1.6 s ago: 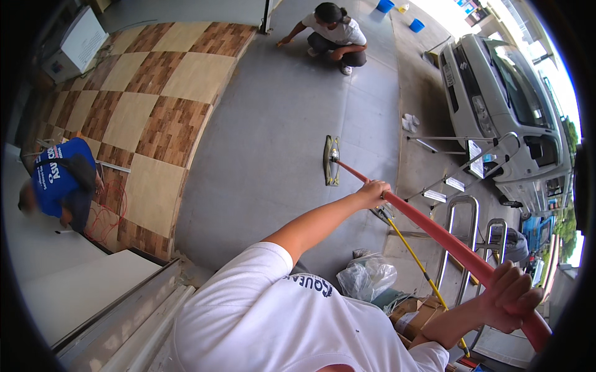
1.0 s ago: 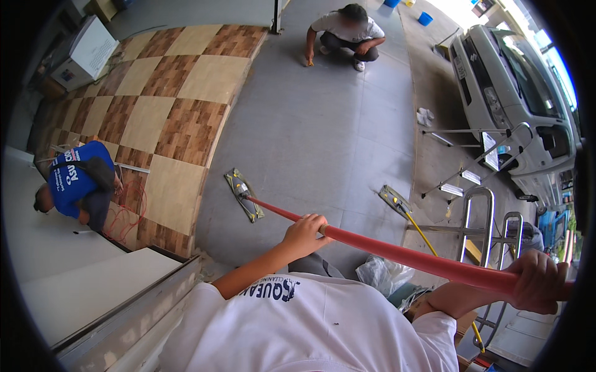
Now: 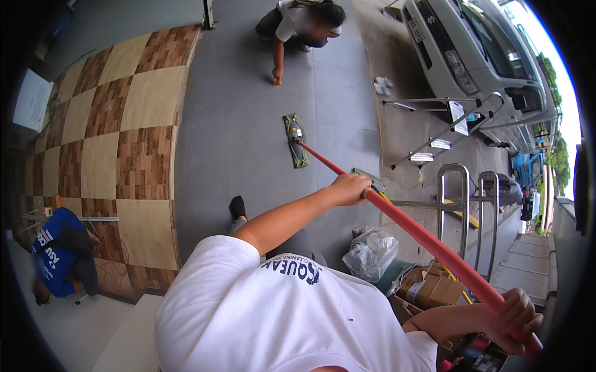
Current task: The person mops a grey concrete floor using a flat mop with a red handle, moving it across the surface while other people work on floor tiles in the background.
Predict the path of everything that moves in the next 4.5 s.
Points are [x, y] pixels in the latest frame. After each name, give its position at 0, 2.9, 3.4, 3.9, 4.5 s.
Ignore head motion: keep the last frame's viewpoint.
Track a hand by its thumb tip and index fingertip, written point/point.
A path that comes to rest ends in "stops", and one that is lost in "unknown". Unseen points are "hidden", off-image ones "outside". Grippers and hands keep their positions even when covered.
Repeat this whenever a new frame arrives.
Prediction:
flat mop with red handle: [371, 194] [386, 193] hidden hidden [316, 176]
left hand: [367, 197]/[364, 190] [388, 193]/[384, 182] [238, 228]/[228, 226] [176, 244]/[178, 249] [170, 203]/[170, 207]

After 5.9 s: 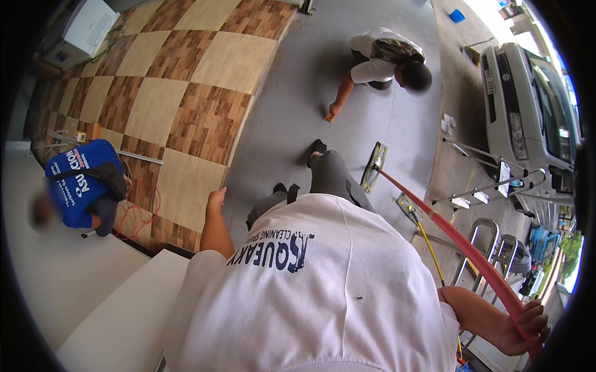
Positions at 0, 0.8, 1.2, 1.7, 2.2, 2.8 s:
flat mop with red handle: [430, 212] [429, 209] [429, 206] [425, 199] [429, 203] [432, 208]
left hand: [226, 187]/[222, 194] [214, 195]/[213, 200] [226, 178]/[224, 184] [231, 187]/[227, 193] [231, 185]/[227, 191] [230, 194]/[223, 202]

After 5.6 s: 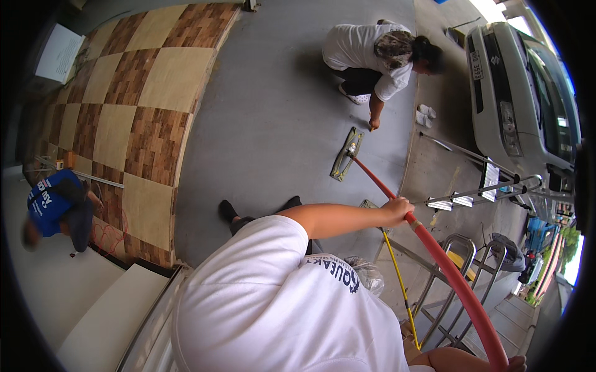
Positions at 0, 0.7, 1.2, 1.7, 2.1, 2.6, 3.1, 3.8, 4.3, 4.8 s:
flat mop with red handle: [415, 225] [335, 207] [398, 206] [336, 77] outside outside outside outside outside outside
left hand: [405, 219]/[405, 214] [333, 205]/[329, 200] [374, 195]/[363, 191] [342, 87]/[333, 86] [287, 106]/[283, 92] [188, 110]/[184, 116] [202, 118]/[196, 125] [216, 97]/[210, 102] [202, 111]/[197, 117] [201, 109]/[196, 115]

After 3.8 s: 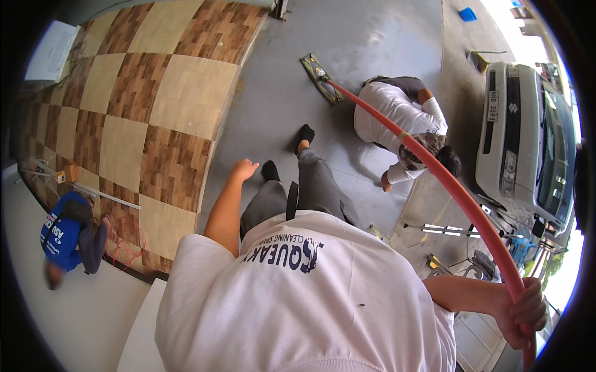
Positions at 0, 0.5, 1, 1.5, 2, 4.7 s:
flat mop with red handle: [403, 136] [394, 136] [390, 134] [390, 131] [390, 127] [431, 63]
left hand: [257, 165]/[249, 165] [241, 176]/[233, 177] [240, 174]/[233, 176] [239, 168]/[232, 170] [246, 177]/[239, 179] [423, 74]/[416, 74]
right hand: [519, 346]/[534, 324] [508, 357]/[527, 337] stops

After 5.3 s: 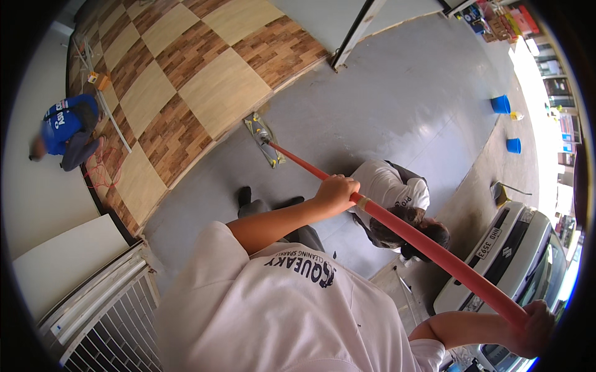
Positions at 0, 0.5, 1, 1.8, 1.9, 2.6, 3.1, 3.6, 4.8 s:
flat mop with red handle: [363, 202] [431, 154] [455, 114] [450, 85] [449, 82] [449, 84] [448, 84] [448, 74] [449, 77]
left hand: [362, 198]/[353, 195] [426, 163]/[419, 159] [331, 179]/[330, 171] [281, 115]/[270, 111] [283, 114]/[273, 110] [283, 112]/[272, 108] [290, 105]/[280, 101] [286, 106]/[276, 104] [257, 95]/[248, 98]

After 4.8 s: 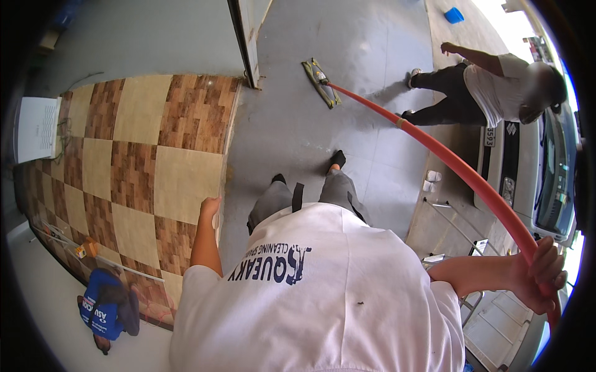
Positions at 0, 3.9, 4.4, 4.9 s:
flat mop with red handle: [400, 122] [503, 155] [505, 132] [462, 41]
left hand: [223, 196]/[217, 200] [491, 172]/[491, 166] [494, 156]/[493, 148] [447, 62]/[445, 57]
right hand: [542, 310]/[552, 285] [571, 222]/[566, 218] [559, 163]/[555, 162] unknown

